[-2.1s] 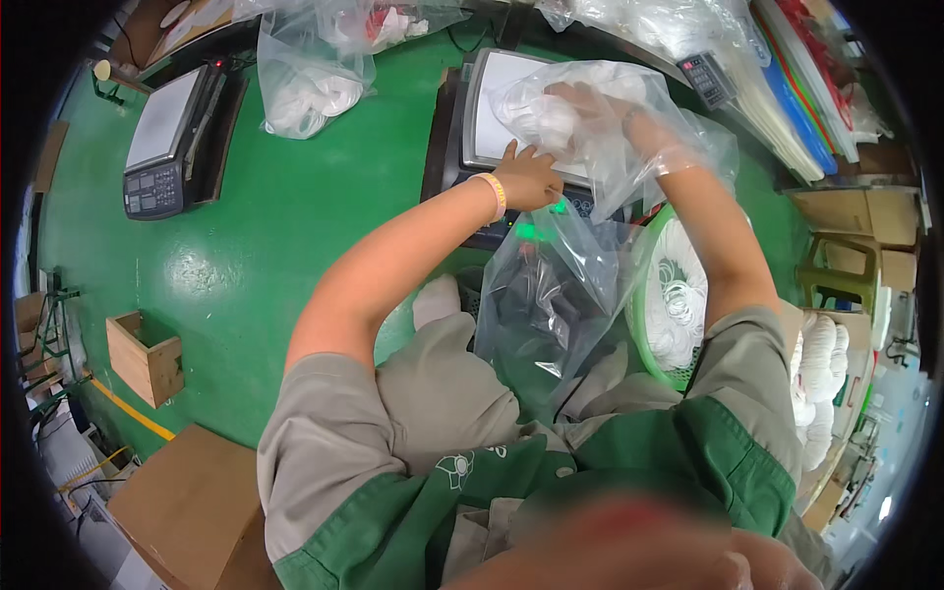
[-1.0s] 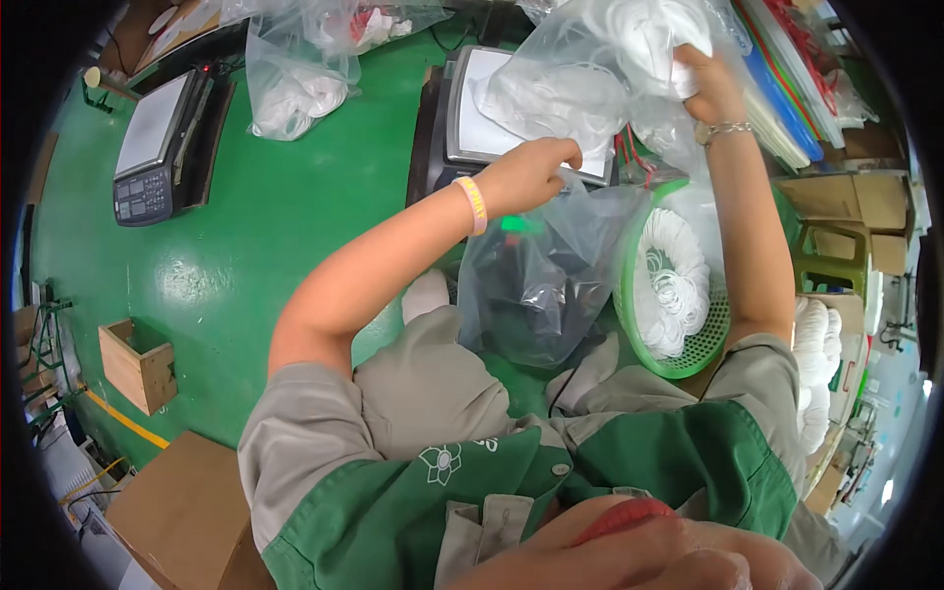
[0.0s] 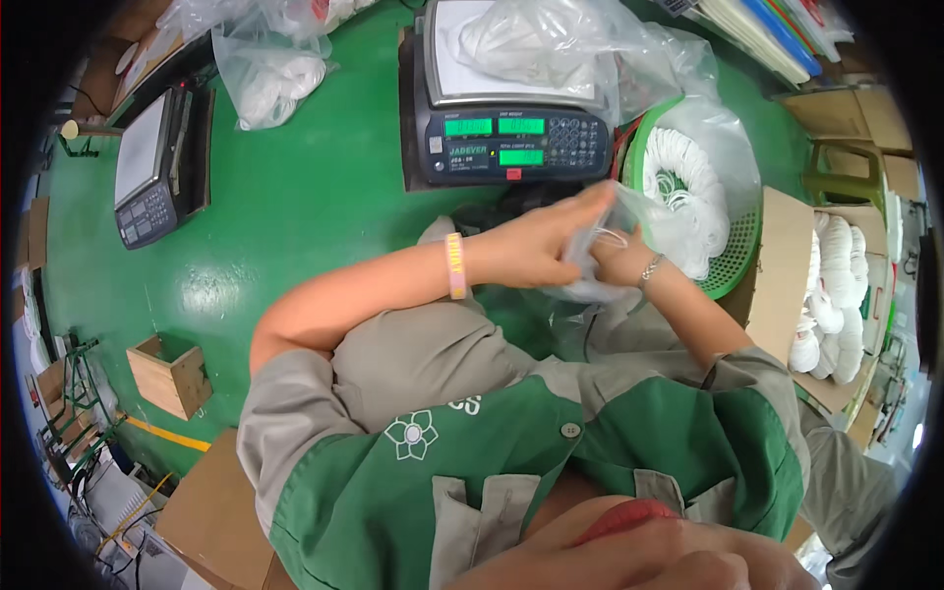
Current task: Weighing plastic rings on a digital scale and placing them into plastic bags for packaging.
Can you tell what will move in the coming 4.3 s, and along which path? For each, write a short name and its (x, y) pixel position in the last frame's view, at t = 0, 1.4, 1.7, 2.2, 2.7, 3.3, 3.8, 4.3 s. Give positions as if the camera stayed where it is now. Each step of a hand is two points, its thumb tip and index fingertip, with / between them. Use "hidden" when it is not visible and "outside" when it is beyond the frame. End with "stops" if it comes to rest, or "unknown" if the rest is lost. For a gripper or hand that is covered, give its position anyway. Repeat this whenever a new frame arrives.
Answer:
clear plastic bag of white rings: (543, 38) (542, 32) (536, 41) (543, 46) (548, 17) stops
clear plastic bag: (602, 263) (546, 251) (547, 254) (547, 260) (552, 258) (548, 272) (544, 268) (580, 267)
small bunch of white rings: hidden hidden hidden hidden outside (581, 184) hidden hidden
left hand: (568, 262)/(611, 184) (534, 238)/(557, 169) (533, 238)/(557, 169) (533, 239)/(555, 171) (532, 234)/(552, 165) (540, 218)/(538, 134) (502, 240)/(553, 203) (484, 215)/(518, 193)
right hand: (595, 268)/(570, 242) (545, 17)/(540, 7) (531, 43)/(513, 19) (522, 53)/(506, 39) outside (576, 196)/(554, 182) (590, 232)/(575, 222) (669, 201)/(648, 179)

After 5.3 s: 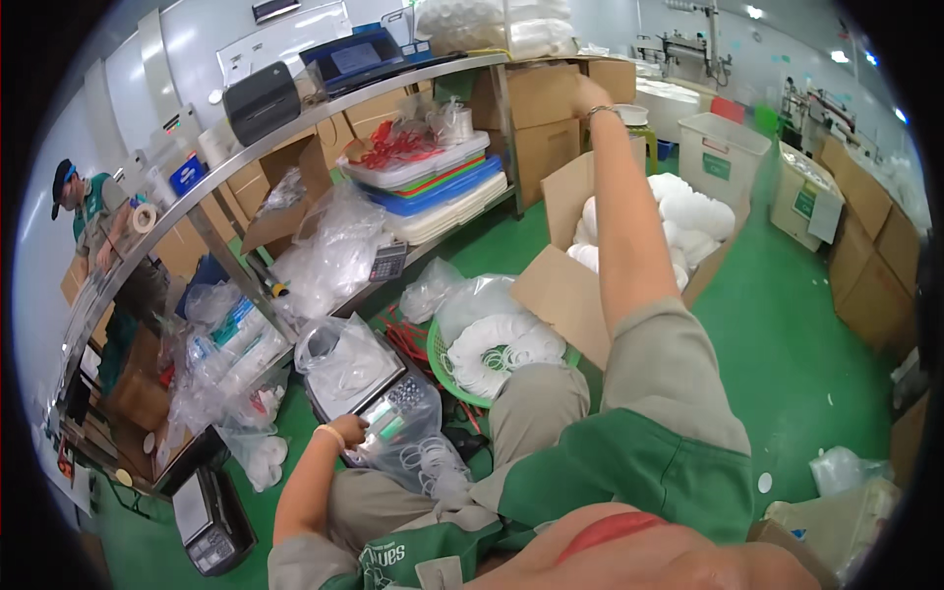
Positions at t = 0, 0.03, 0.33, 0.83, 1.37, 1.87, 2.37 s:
clear plastic bag: (420, 447) (420, 449) (415, 446) (396, 458) (395, 448) (403, 454) (396, 457)
left hand: (353, 448)/(362, 434) (359, 443)/(367, 429) (364, 448)/(368, 428) (368, 451)/(365, 443) (369, 436)/(370, 428) (376, 426)/(377, 417) (370, 431)/(371, 415)
right hand: (551, 112)/(550, 95) (564, 101)/(564, 85) (553, 85)/(560, 79) (456, 236)/(441, 235) (438, 362)/(429, 361) (445, 372)/(441, 372) (435, 375)/(428, 372)

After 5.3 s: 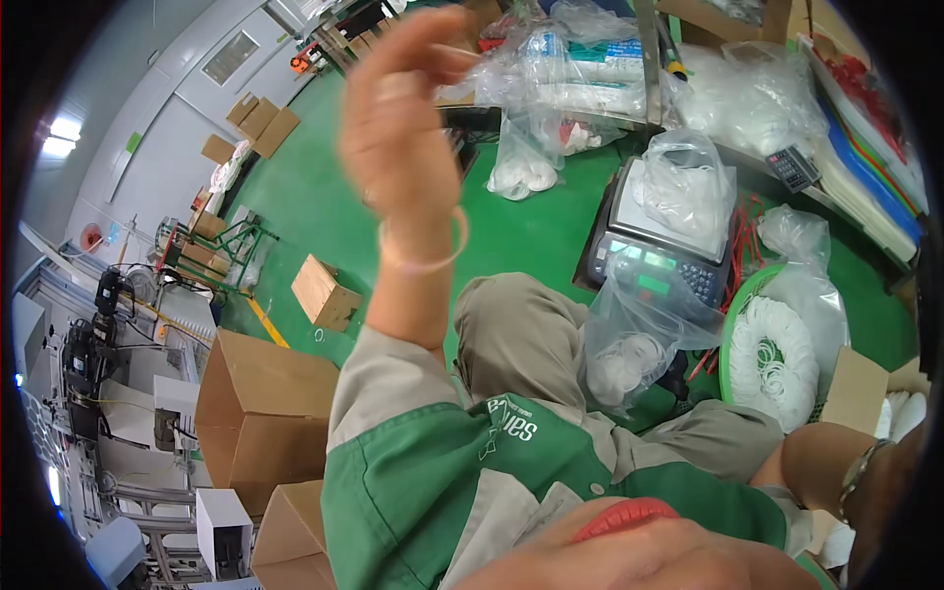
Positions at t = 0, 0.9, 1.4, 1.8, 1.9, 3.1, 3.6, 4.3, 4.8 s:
clear plastic bag: (637, 336) (637, 336) (637, 336) (637, 336) (637, 336) (651, 338) (678, 347) (678, 352) (686, 365)
left hand: (398, 91)/(421, 20) (215, 575)/outside unknown

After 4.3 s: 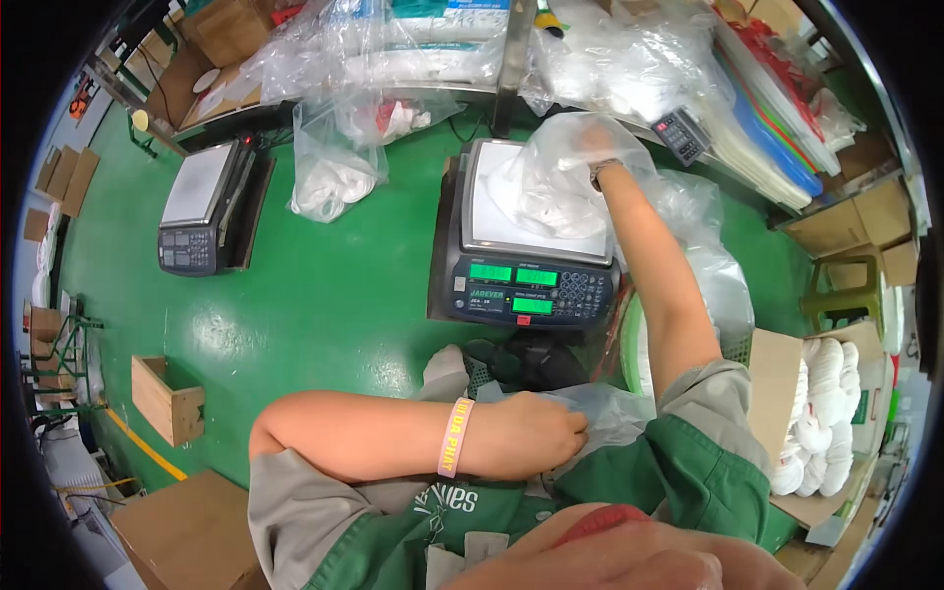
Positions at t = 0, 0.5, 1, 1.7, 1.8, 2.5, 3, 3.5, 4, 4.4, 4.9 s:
clear plastic bag of white rings: (563, 180) (566, 182) (562, 202) stops
clear plastic bag: (602, 416) (611, 421) (584, 413) (583, 444) (582, 438) (564, 417) (581, 410) (553, 415) (551, 403) (566, 417) (577, 431)
small bunch of white rings: hidden (592, 179) (618, 211) (572, 437) (568, 437) hidden hidden hidden hidden hidden hidden
a few white rings: hidden hidden hidden hidden hidden (570, 406) (606, 170) hidden hidden hidden hidden
single white ring: hidden hidden hidden hidden hidden hidden (576, 311) (559, 325) (561, 315) (582, 423) hidden
left hand: (549, 450)/(580, 431) (541, 436)/(580, 421) (537, 412)/(574, 378) (541, 469)/(595, 422) (536, 471)/(592, 426) (528, 429)/(573, 375) (532, 434)/(580, 385) (503, 483)/(550, 465) (509, 475)/(551, 446) (532, 451)/(571, 393) (534, 448)/(591, 429)
right hand: (564, 134)/(570, 127) (587, 142)/(593, 137) (647, 213)/(633, 199) (581, 411)/(577, 403) (580, 404)/(578, 399) (589, 399)/(585, 394) (618, 176)/(607, 174) (578, 317)/(580, 310) (572, 308)/(573, 302) (566, 406)/(555, 403) (546, 406)/(548, 395)

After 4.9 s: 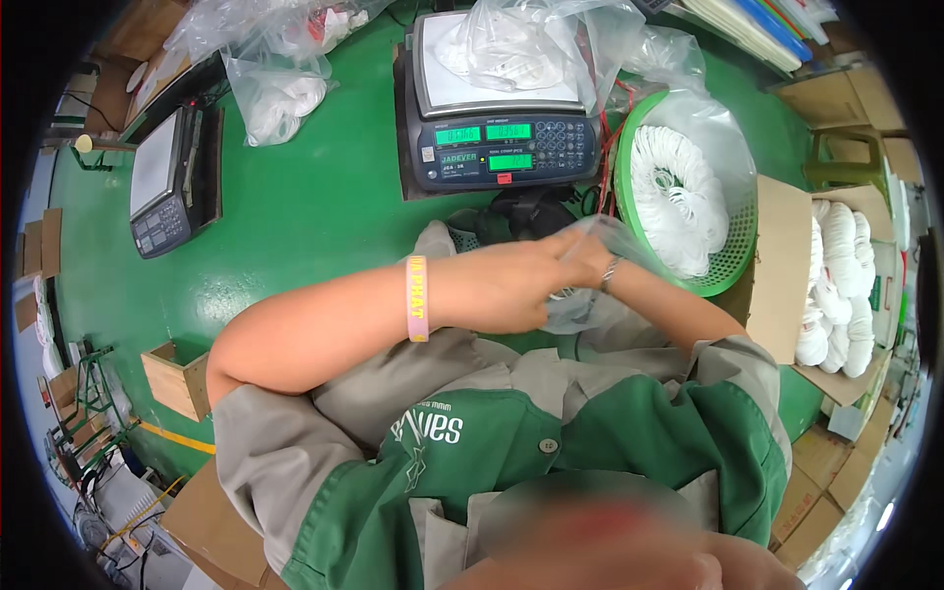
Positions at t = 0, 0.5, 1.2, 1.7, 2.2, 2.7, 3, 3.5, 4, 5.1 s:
clear plastic bag of white rings: (519, 47) (519, 47) (519, 47) (519, 47) (519, 47) (521, 46) (484, 26) (264, 114) (256, 139) (256, 139)
clear plastic bag: (587, 288) (534, 263) (551, 256) (560, 284) (532, 272) (534, 273) (533, 273) (544, 271) (544, 271) (542, 262)
thick stack of white rings: hidden hidden hidden hidden hidden hidden hidden hidden (659, 153) (707, 179)
left hand: (533, 297)/(597, 271) (504, 234)/(554, 186) (512, 272)/(565, 225) (518, 313)/(552, 304) (477, 92)/(460, 29) (524, 10)/outside outside (182, 61)/(191, 60) (217, 97)/(188, 89) (536, 216)/(564, 182)
right hand: (550, 264)/(550, 252) (604, 199)/(590, 208) (612, 77)/(596, 71) (611, 315)/(606, 310) (611, 299)/(597, 261) (617, 297)/(598, 241) (621, 285)/(606, 230) (697, 189)/(697, 188) (628, 171)/(657, 134) (715, 182)/(728, 173)

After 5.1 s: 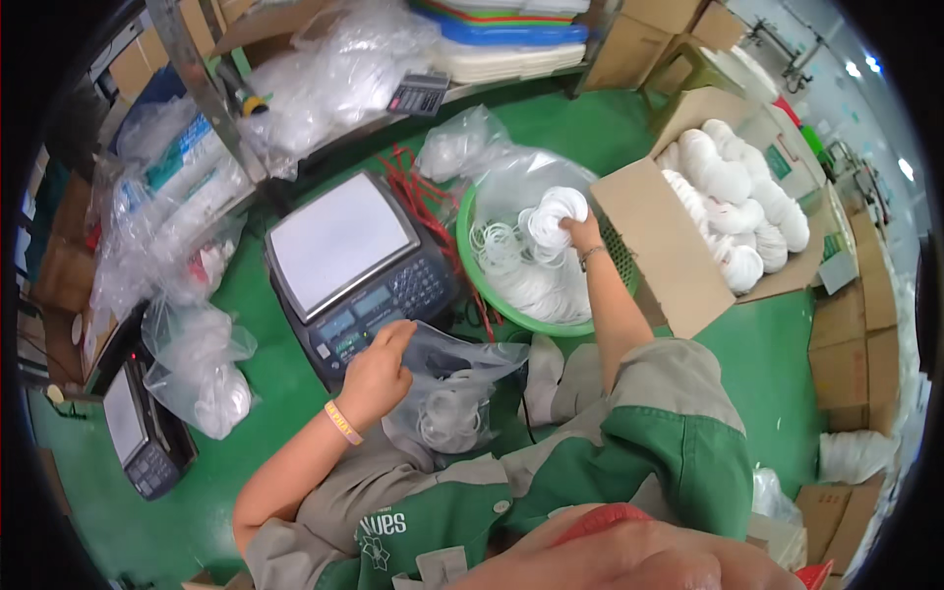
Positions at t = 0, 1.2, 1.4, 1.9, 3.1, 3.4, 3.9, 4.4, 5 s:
clear plastic bag: (450, 391) (407, 358) (359, 280) (294, 220) (293, 219) (287, 234) (296, 248) (299, 225) (301, 209)
thick stack of white rings: (555, 221) (459, 384) hidden hidden hidden hidden hidden hidden hidden
single white ring: hidden (487, 337) (427, 204) (363, 169) (348, 119) (393, 105) hidden hidden hidden
left hand: (403, 370)/(410, 330) (317, 381)/(304, 287) (204, 268)/(194, 172) (218, 198)/(186, 165) (217, 188)/(174, 152) (217, 167)/(171, 147) (206, 169)/(185, 155) (241, 221)/(249, 196) (248, 212)/(251, 194)
right hand: (561, 219)/(569, 202) (477, 339)/(474, 330) (434, 192)/(432, 186) (348, 144)/(328, 143) (341, 94)/(326, 89) (377, 75)/(344, 55) (509, 188)/(496, 189) (506, 217)/(513, 210) (506, 166)/(510, 178)

